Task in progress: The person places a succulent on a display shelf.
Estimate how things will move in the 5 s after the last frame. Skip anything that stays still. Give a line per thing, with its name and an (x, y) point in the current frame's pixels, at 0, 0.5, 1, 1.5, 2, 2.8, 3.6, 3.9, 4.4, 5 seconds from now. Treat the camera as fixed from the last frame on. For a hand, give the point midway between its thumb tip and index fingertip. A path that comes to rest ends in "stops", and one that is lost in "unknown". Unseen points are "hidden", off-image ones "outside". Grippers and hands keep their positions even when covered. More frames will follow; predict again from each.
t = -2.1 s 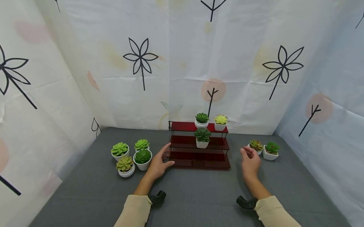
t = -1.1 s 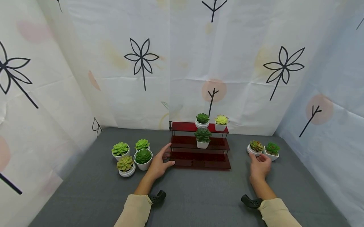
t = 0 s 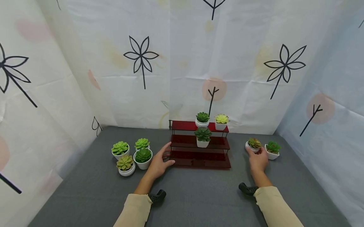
red-tipped succulent in round ribbed white pot: (253, 146) (253, 145) (251, 145) (250, 146) (247, 149) (236, 142) (225, 139) stops
right hand: (254, 148) (254, 147) (254, 147) (253, 149) (250, 151) (238, 143) (227, 141) (225, 140) (231, 140) (249, 145)

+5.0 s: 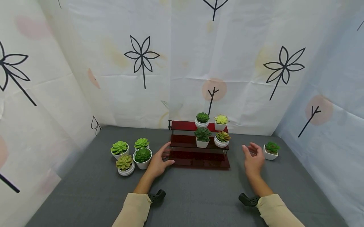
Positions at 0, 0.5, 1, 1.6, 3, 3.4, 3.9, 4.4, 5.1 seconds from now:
green succulent in square white pot: (271, 151) (271, 151) (271, 151) (271, 151) (264, 152) (259, 155) (252, 159) (243, 160) (235, 159)
right hand: (248, 145) (259, 150) (266, 153) (274, 155) (268, 156) (264, 159) (257, 162) (247, 163) (238, 162)

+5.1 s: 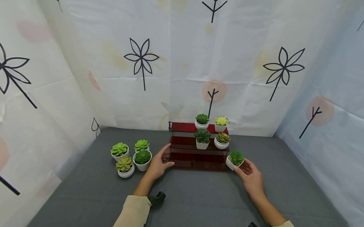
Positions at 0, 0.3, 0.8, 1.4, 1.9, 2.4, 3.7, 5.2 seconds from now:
green succulent in square white pot: (235, 161) (233, 160) (225, 159) (223, 159) stops
right hand: (239, 164) (237, 162) (230, 162) (228, 162) (227, 162) (227, 162) (225, 158) (226, 158)

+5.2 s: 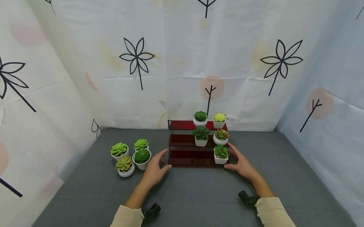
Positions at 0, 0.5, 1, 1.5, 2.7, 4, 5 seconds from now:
yellow-green succulent in round ribbed white pot: (125, 166) (125, 166) (125, 166) (125, 166) (125, 166) (124, 173) (143, 163)
left hand: (168, 158) (155, 164) (131, 170) (123, 165) (121, 170) (121, 176) (142, 166)

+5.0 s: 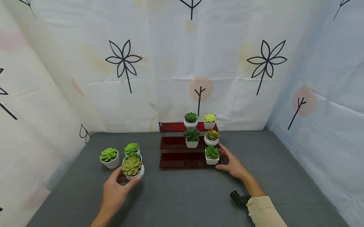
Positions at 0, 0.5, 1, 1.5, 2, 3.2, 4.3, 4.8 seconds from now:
yellow-green succulent in round ribbed white pot: (133, 168) (139, 164) (149, 157) (156, 146) (158, 132) (166, 121) (171, 121) (172, 121)
left hand: (132, 171) (138, 168) (147, 161) (154, 149) (157, 134) (166, 123) (167, 123) (167, 128)

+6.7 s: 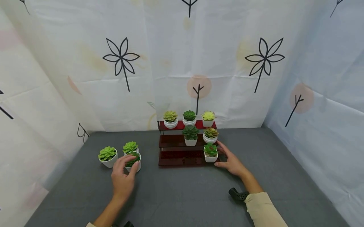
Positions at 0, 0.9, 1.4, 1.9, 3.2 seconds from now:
dark green succulent in smooth round white pot: (133, 162) (133, 162) (132, 162) (132, 162) (143, 153)
left hand: (134, 161) (129, 160) (128, 160) (128, 160) (140, 151)

